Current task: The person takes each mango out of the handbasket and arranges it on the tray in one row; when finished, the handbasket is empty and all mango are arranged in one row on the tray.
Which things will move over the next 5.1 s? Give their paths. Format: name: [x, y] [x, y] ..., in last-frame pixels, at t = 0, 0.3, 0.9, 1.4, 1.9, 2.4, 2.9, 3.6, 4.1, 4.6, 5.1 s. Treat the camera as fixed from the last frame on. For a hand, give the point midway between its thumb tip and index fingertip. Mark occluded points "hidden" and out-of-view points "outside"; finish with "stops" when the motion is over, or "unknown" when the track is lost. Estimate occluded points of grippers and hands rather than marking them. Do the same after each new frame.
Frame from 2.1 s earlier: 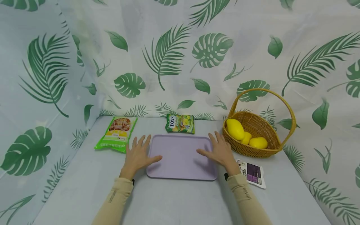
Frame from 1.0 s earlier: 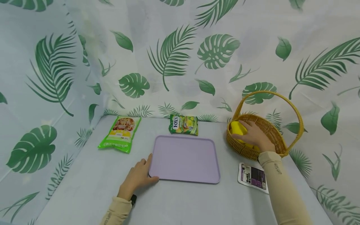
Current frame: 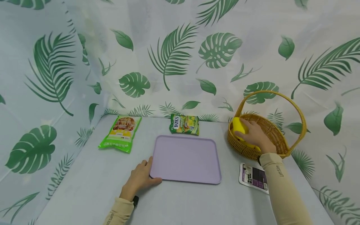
yellow mango: [239, 128] [237, 126] [227, 128] [211, 132] [193, 138] [179, 143] [166, 142] [161, 143] stops
right hand: [243, 125] [242, 124] [231, 126] [215, 131] [196, 138] [182, 143] [170, 142] [164, 144] [169, 142] [189, 131] [214, 128]

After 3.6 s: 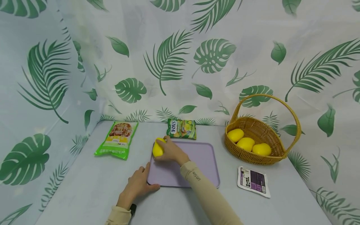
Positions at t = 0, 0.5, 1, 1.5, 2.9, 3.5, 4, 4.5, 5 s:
right hand: [162, 149] [166, 146] [186, 135] [211, 131] [248, 135] [251, 140] stops

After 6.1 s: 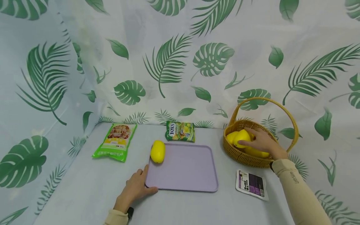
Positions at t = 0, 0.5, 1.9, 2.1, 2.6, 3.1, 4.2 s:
yellow mango: [242, 139] [233, 137] [196, 147] [191, 151] [182, 153] [176, 153] [173, 152]
right hand: [247, 135] [239, 134] [200, 144] [196, 148] [186, 150] [179, 151] [179, 148]

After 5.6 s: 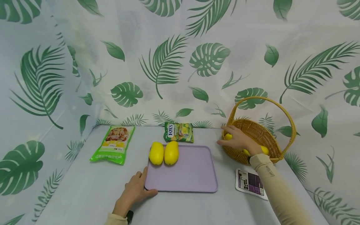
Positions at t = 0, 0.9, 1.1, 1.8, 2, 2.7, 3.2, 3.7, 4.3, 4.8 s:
yellow mango: [229, 137] [232, 137] [232, 137] [231, 137] [231, 137] [232, 136] [235, 133] [234, 134] [226, 135] [216, 138]
right hand: [225, 134] [236, 134] [236, 135] [235, 135] [235, 135] [236, 135] [238, 132] [238, 132] [231, 133] [222, 136]

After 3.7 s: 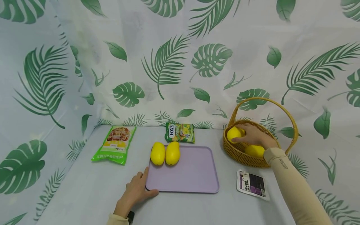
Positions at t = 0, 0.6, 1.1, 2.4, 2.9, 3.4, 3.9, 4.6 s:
yellow mango: [235, 134] [228, 136] [218, 139] [191, 154] [187, 154] stops
right hand: [239, 133] [233, 134] [223, 137] [196, 154] [192, 154] [193, 154] [202, 151] [235, 140]

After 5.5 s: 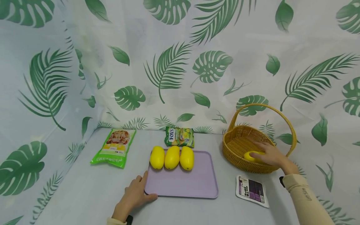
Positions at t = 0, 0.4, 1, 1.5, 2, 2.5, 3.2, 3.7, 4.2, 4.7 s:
yellow mango: [255, 157] [255, 157] [255, 156] [252, 154] [251, 154] [254, 152] [247, 147] [232, 147] [215, 150] hidden
right hand: [257, 148] [258, 148] [258, 149] [255, 151] [253, 152] [257, 150] [248, 145] [234, 145] [218, 150] unknown

